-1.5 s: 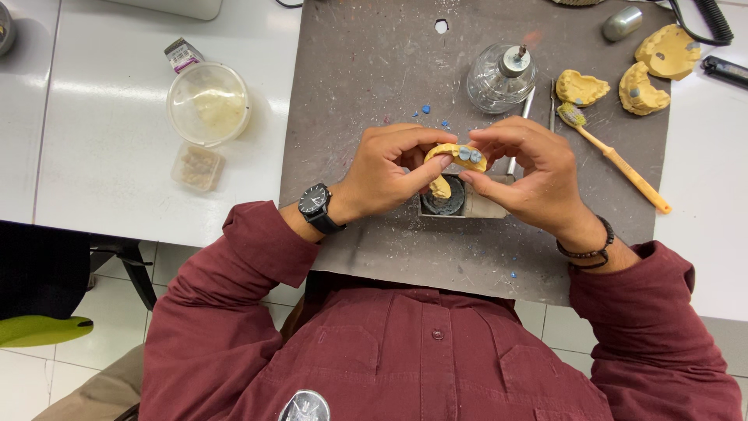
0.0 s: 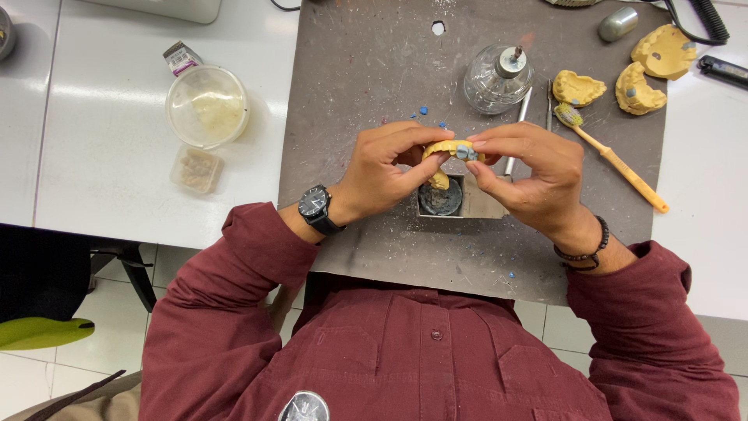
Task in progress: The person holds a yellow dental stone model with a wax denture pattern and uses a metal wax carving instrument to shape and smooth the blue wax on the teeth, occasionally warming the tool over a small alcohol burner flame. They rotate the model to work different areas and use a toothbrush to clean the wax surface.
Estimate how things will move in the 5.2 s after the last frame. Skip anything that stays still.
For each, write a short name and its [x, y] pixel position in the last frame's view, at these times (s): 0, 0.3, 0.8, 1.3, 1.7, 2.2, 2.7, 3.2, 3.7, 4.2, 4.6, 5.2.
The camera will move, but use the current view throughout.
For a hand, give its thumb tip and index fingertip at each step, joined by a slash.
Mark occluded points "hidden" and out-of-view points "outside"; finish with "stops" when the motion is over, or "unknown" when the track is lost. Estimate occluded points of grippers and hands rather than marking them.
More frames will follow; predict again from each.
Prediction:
yellow dental arch model with blue wax teeth: [451, 153] [452, 152] [456, 178] [453, 188] [453, 189] [448, 162] [443, 155] [447, 157] [447, 160] [442, 168] [442, 170] [449, 155]
small blue-grey wax crown: [472, 154] [472, 154] hidden hidden hidden [467, 159] [462, 148] [467, 156] [465, 156] [457, 153] [457, 153] [471, 152]
left hand: [440, 159]/[449, 136] [435, 157]/[447, 129] [434, 182]/[445, 167] [434, 192]/[441, 182] [435, 190]/[441, 181] [435, 165]/[438, 146] [433, 155]/[436, 142] [438, 163]/[442, 139] [438, 164]/[441, 140] [432, 155]/[422, 170] [432, 154]/[422, 169] [440, 159]/[445, 138]
right hand: [469, 162]/[477, 144] [473, 169]/[480, 138] [469, 191]/[501, 167] [464, 205]/[504, 188] [463, 206]/[504, 186] [465, 182]/[496, 136] [461, 168]/[486, 126] [463, 166]/[477, 137] [460, 167]/[475, 140] [456, 173]/[470, 137] [458, 175]/[471, 135] [464, 167]/[482, 130]

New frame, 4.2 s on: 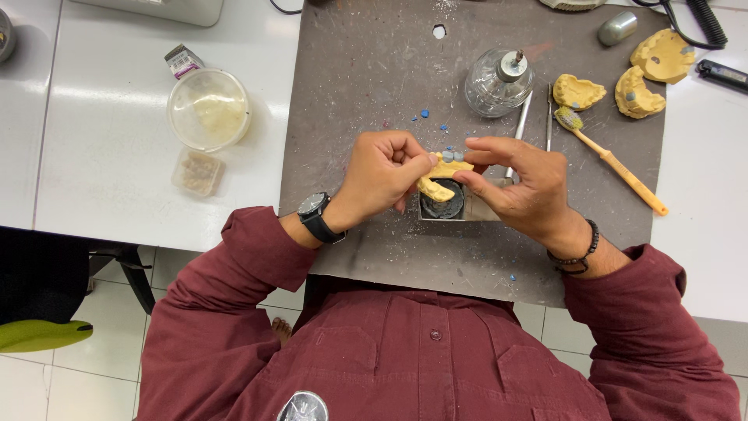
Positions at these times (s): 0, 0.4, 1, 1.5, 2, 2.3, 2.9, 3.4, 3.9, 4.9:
yellow dental arch model with blue wax teeth: [443, 171] [443, 173] [450, 157] [450, 158] [447, 164] [445, 172] [437, 234] [436, 228] [436, 227] [449, 153]
small blue-grey wax crown: [458, 156] [458, 156] [472, 155] [470, 156] [447, 184] [445, 195] [427, 231] [422, 226] [422, 224] [470, 154]
left hand: [433, 158]/[423, 173] [433, 156]/[423, 172] [441, 162]/[446, 141] [443, 159]/[454, 142] [444, 160]/[465, 130] [444, 167]/[466, 142] [448, 220]/[486, 185] [453, 215]/[492, 184] [449, 214]/[489, 185] [435, 151]/[421, 148]
right hand: [458, 176]/[471, 140] [459, 178]/[472, 138] [466, 170]/[483, 133] [463, 181]/[488, 143] [452, 194]/[469, 177] [449, 201]/[466, 179] [438, 251]/[450, 218] [436, 243]/[449, 210] [435, 240]/[448, 209] [465, 161]/[477, 136]

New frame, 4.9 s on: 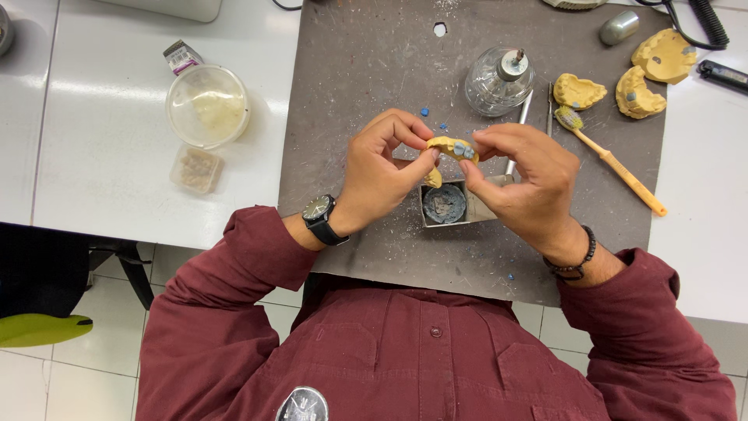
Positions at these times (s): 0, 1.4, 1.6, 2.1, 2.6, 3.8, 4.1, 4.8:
yellow dental arch model with blue wax teeth: [448, 152] [429, 124] [435, 129] [439, 134] [449, 171] [446, 165] [449, 171] [433, 144]
small blue-grey wax crown: [469, 153] [526, 159] stops
thin metal wax carver: [549, 115] [550, 146] [562, 129] [637, 150] [517, 189] [541, 158] [544, 153] [544, 153]
silver-handled craft knife: [520, 126] [520, 126] [520, 126] [520, 126] [520, 126] [520, 126] [519, 138] [627, 87]
left hand: [434, 150]/[420, 147] [421, 132]/[423, 106] [426, 137]/[429, 110] [429, 141]/[435, 118] [442, 184]/[445, 157] [439, 179]/[443, 151] [441, 183]/[444, 156] [427, 172]/[454, 114]
right hand: [464, 161]/[476, 135] [547, 148]/[556, 124] [557, 149]/[574, 116] [595, 121]/[609, 110] [461, 189]/[480, 155] [525, 137]/[536, 122] [513, 139]/[521, 118] [635, 87]/[637, 113]

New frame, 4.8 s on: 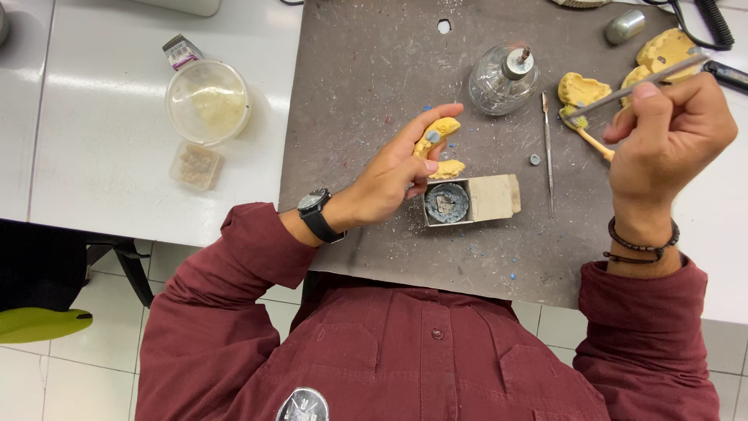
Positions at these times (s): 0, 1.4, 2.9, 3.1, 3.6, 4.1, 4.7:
yellow dental arch model with blue wax teeth: [436, 143] [433, 153] [460, 158] [466, 165] [465, 165] [471, 163] [461, 168]
small blue-grey wax crown: [534, 159] [534, 159] hidden [508, 163] [488, 160] [485, 162] [477, 174]
silver-handled craft knife: [635, 88] [627, 81] [606, 85] stops
yellow dental cast with a grey wax spot: [636, 84] [641, 100] [648, 109] stops
left hand: [429, 171]/[457, 113] [449, 185]/[424, 120] [436, 152]/[469, 120] [446, 170]/[474, 129] [446, 171]/[475, 131] [448, 183]/[475, 131] [436, 181]/[471, 148]
right hand: [641, 87]/[641, 114] [631, 113]/[635, 88] [535, 149]/[545, 135] [509, 167]/[517, 150] [494, 165]/[498, 149] [490, 171]/[499, 146] [479, 184]/[492, 150]

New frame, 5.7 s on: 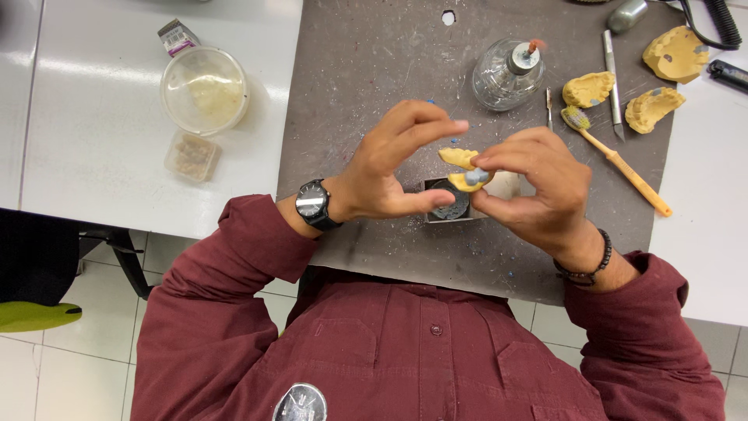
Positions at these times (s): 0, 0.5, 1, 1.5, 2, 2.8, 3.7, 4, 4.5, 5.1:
yellow dental arch model with blue wax teeth: [469, 172] [473, 163] [481, 156] [483, 151] [482, 152] [471, 163] [466, 162] [444, 152] [437, 141] [445, 156]
small blue-grey wax crown: [471, 178] [463, 162] hidden hidden hidden [458, 165] [431, 88] [465, 81] stops
silver-handled craft knife: [612, 84] [612, 84] [612, 84] [612, 84] [612, 84] [612, 84] [612, 84] [612, 84] [611, 82] [655, 50]
left hand: [451, 197]/[460, 127] [452, 184]/[461, 154] [454, 182]/[465, 158] [449, 186]/[466, 167] [452, 183]/[461, 160] [446, 163]/[458, 151] [444, 193]/[459, 112] [448, 175]/[460, 131] [442, 160]/[447, 109] [448, 176]/[456, 127]
right hand: [474, 182]/[483, 158] [473, 174]/[491, 144] [477, 169]/[492, 147] [478, 167]/[491, 154] [476, 166]/[494, 150] [467, 172]/[489, 148] [469, 170]/[488, 148] [502, 157]/[528, 116] [614, 110]/[632, 109] [650, 97]/[654, 95]

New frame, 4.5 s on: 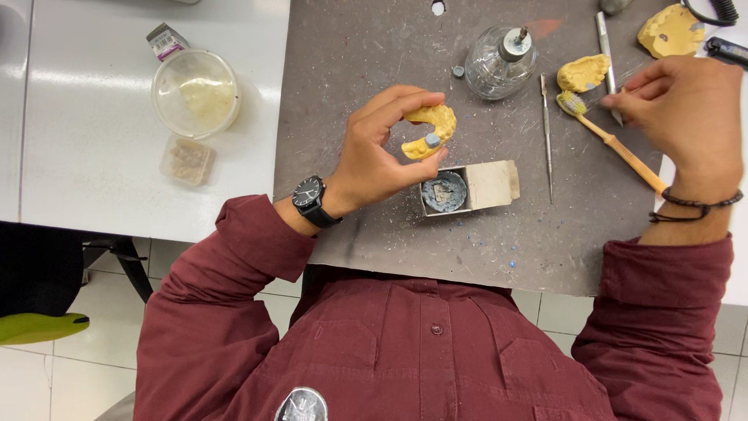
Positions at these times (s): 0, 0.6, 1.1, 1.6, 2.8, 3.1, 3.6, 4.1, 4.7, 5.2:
yellow dental arch model with blue wax teeth: [434, 132] [442, 147] [452, 151] [448, 150] [445, 144] [445, 145] [443, 147] [445, 148] stops
silver-handled craft knife: [608, 64] [652, 29] [616, 184] [540, 197] [531, 207] [533, 205] [529, 211] [530, 211] [531, 211] [539, 214]
left hand: [439, 152]/[441, 99] [446, 167]/[451, 117] [455, 174]/[460, 127] [450, 171]/[458, 121] [446, 163]/[454, 118] [447, 164]/[455, 120] [447, 163]/[455, 121] [445, 165]/[456, 122] [444, 168]/[455, 123] [445, 171]/[462, 129]
right hand: [612, 92]/[631, 91] [648, 77]/[652, 75] [547, 170]/[547, 159] [472, 174]/[489, 162] [465, 166]/[480, 159] [465, 169]/[482, 164] [460, 174]/[475, 165] [460, 173]/[476, 166] [458, 178]/[474, 168] [463, 183]/[479, 174]

